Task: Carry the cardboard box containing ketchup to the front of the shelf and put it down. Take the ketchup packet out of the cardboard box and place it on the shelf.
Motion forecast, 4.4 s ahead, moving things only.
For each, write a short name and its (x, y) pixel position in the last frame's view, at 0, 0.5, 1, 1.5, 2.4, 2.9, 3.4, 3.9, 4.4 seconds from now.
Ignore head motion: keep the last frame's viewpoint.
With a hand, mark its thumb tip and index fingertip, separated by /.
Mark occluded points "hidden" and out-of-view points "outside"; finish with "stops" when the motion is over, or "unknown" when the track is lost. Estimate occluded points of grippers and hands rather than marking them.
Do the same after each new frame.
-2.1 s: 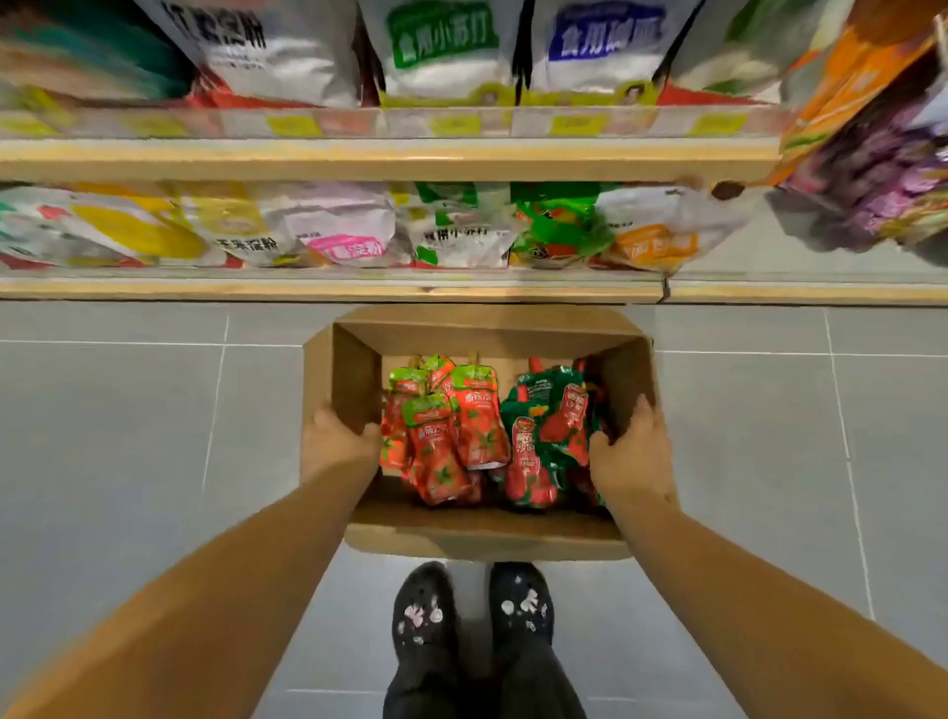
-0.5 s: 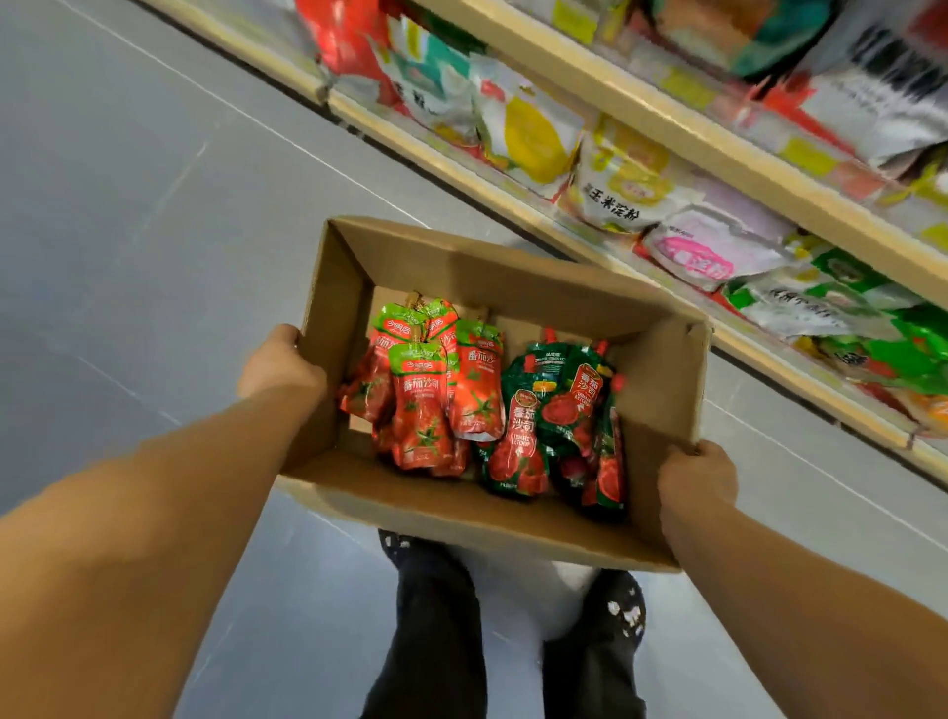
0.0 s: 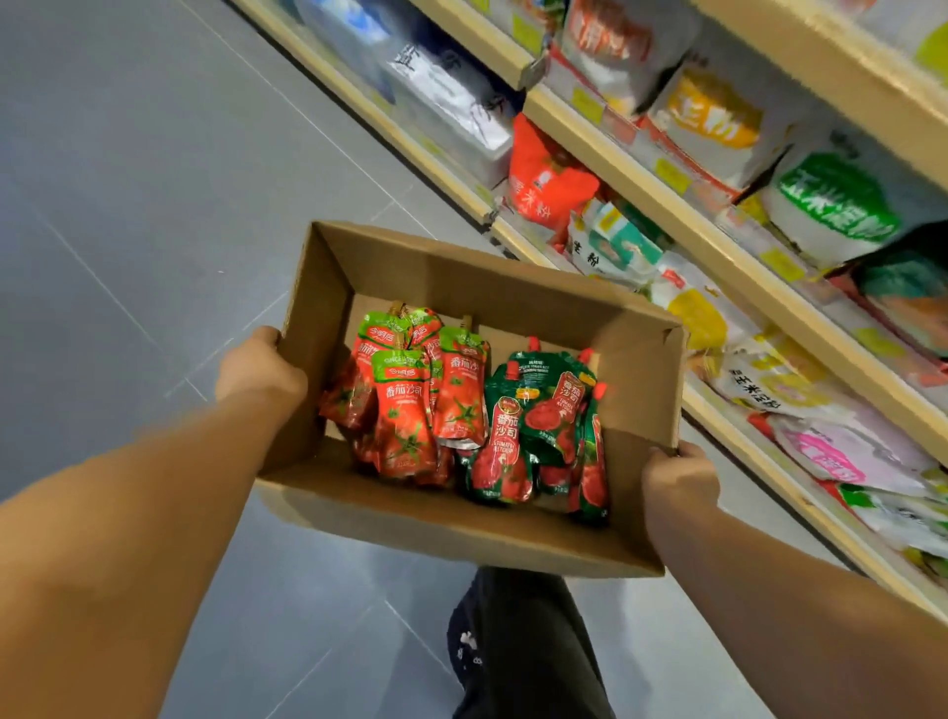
open cardboard box: (474, 400) (346, 299) (221, 178) (189, 83) (197, 62) (144, 58) (165, 33) (172, 53) (172, 53)
dark green ketchup pouch with red cap: (558, 409) (558, 409) (558, 409) (558, 409) (558, 409) (558, 409) (558, 409) (229, 80) (200, 73)
left hand: (281, 374)/(279, 342) (142, 287)/(143, 267) outside/(8, 116) outside outside outside outside (199, 69)/(211, 81) (184, 62)/(180, 64)
right hand: (666, 449)/(662, 439) (496, 289)/(496, 292) (350, 163)/(359, 162) (289, 85)/(305, 94) (219, 94)/(240, 104) (173, 89)/(199, 102) (193, 55)/(221, 61) (225, 80)/(243, 96) (203, 84)/(209, 91)

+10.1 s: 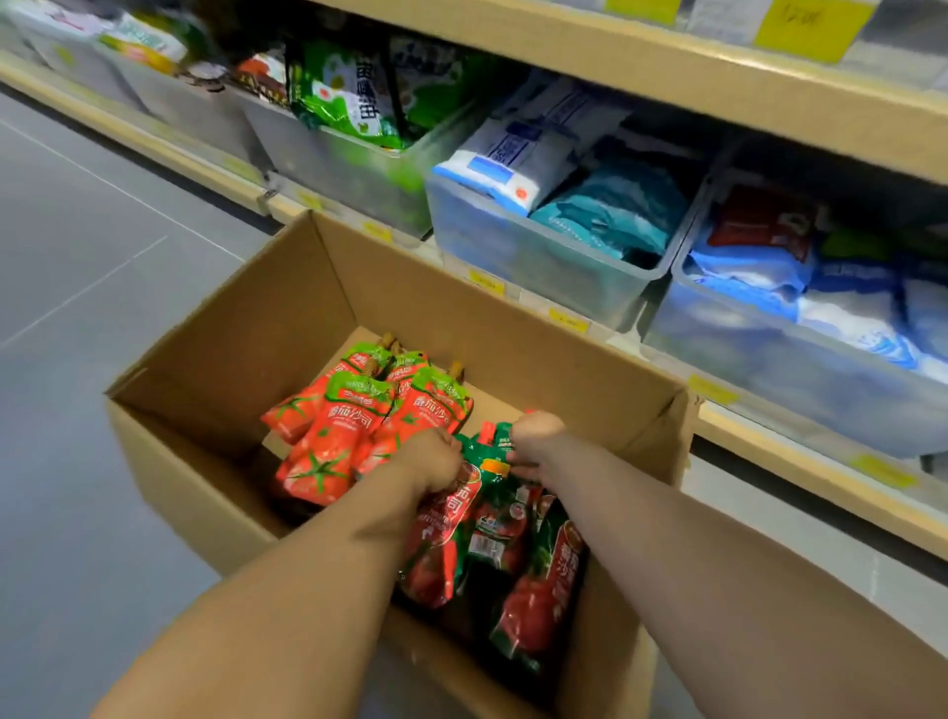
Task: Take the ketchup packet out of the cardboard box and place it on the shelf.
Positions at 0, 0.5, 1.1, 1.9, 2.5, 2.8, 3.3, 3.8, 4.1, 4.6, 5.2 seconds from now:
dark green ketchup pouch with red cap: (458, 516) (451, 517) (642, 321) outside outside outside outside outside outside stops

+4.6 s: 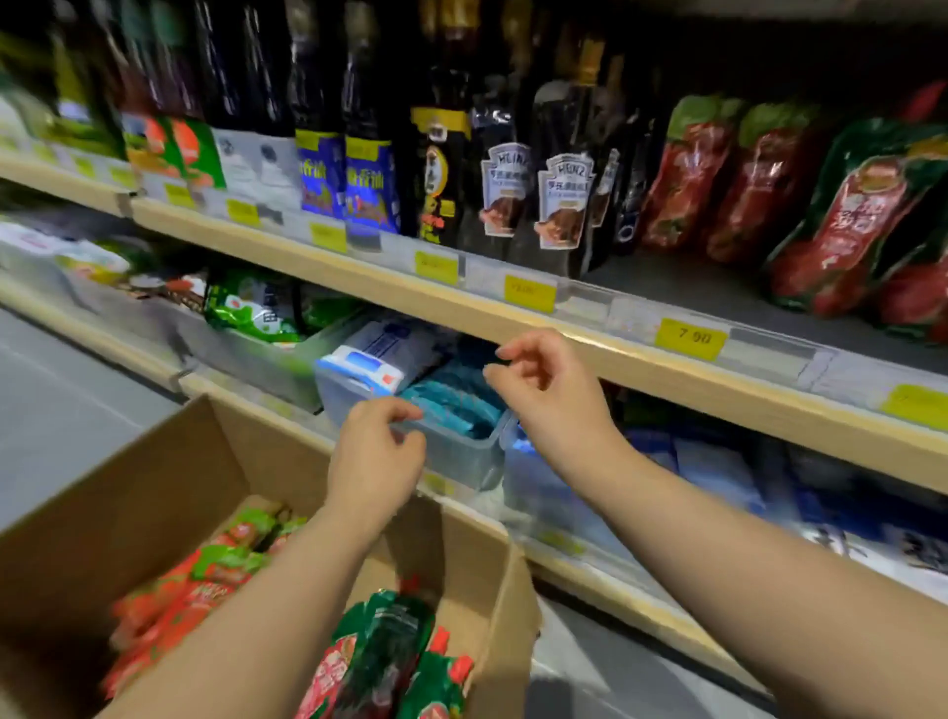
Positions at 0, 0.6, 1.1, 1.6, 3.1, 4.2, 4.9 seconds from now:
red ketchup pouch with light green top: hidden (272, 613) (270, 627) (341, 490) (733, 230) (739, 202) (752, 195)
left hand: (410, 432)/(420, 411) (249, 622)/(243, 611) (288, 614)/(266, 621) (346, 486)/(325, 491) (695, 252)/(695, 205) (710, 261)/(714, 238) (416, 358)/(432, 339)
right hand: (484, 369)/(496, 360) (307, 615)/(298, 623) (306, 616)/(300, 629) (374, 472)/(370, 486) (756, 263)/(752, 247) (759, 236)/(734, 236) (513, 274)/(514, 291)

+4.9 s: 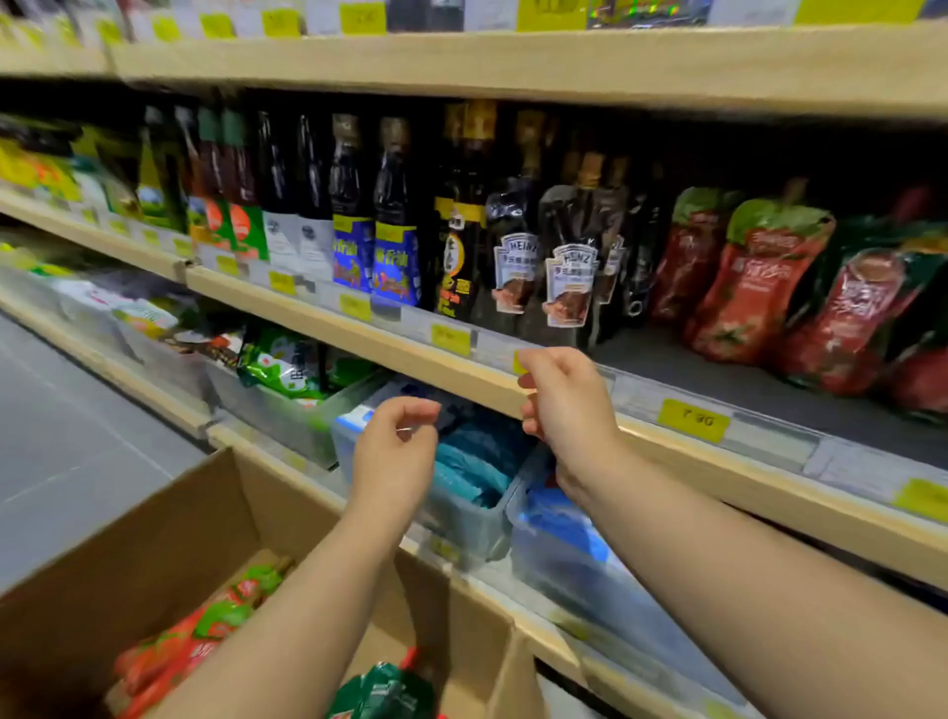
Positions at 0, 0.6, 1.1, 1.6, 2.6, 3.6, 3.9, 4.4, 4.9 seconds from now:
red ketchup pouch with light green top: (193, 649) (159, 704) (186, 718) (219, 643) (635, 391) (698, 304) (694, 292) (676, 265) (680, 264)
left hand: (427, 424)/(442, 408) (203, 607)/(204, 596) (160, 678)/(173, 664) (196, 637)/(211, 625) (589, 342)/(585, 364) (664, 318)/(646, 287) (683, 362)/(676, 330) (681, 329)/(670, 305) (690, 323)/(685, 304)
right hand: (520, 350)/(520, 367) (273, 602)/(274, 608) (209, 691)/(204, 693) (242, 627)/(239, 634) (680, 362)/(681, 394) (739, 325)/(734, 313) (713, 316)/(691, 330) (717, 292)/(676, 304) (721, 304)/(685, 314)

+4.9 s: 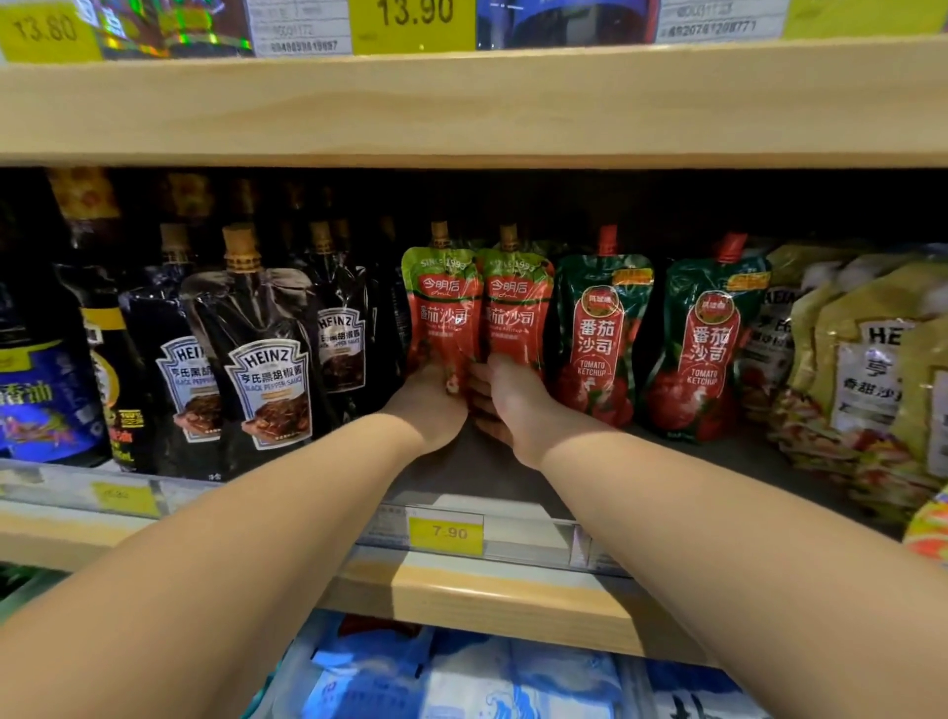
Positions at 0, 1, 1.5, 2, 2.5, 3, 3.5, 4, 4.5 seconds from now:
dark green ketchup pouch with red cap: outside outside outside outside outside outside (413, 536) (621, 379) (653, 392)
left hand: (466, 385)/(462, 362) outside unknown
right hand: (490, 359)/(465, 373) outside unknown

